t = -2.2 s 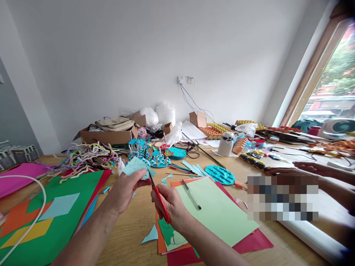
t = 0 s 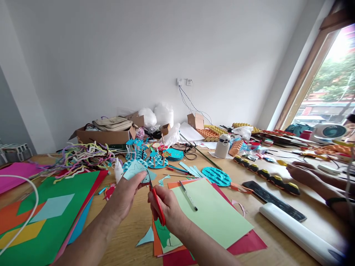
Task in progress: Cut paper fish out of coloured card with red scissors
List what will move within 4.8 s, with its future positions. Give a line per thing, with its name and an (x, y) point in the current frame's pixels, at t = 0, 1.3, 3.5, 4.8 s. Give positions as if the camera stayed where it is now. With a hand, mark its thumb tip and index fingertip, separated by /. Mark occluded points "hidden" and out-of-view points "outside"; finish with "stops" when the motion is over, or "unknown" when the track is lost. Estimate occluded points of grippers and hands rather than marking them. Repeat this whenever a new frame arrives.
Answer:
left hand: (148, 170)/(147, 172) (148, 173)/(147, 174) (142, 175)/(143, 176) (144, 174)/(145, 177)

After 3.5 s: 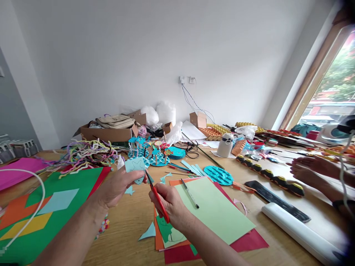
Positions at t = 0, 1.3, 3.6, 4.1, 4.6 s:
light blue card with fish outline: (135, 168) (138, 167) hidden (143, 163) (143, 164)

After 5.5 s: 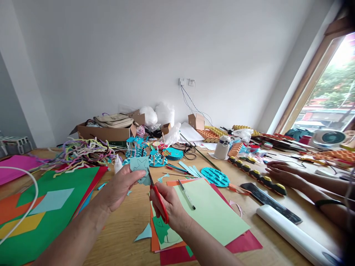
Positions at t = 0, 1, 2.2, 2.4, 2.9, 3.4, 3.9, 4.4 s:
left hand: (148, 170)/(146, 173) (149, 169)/(155, 170) (144, 173)/(140, 176) (143, 173)/(137, 176) (145, 172)/(141, 177) (144, 171)/(142, 177) (144, 172)/(140, 176) (144, 169)/(145, 171)

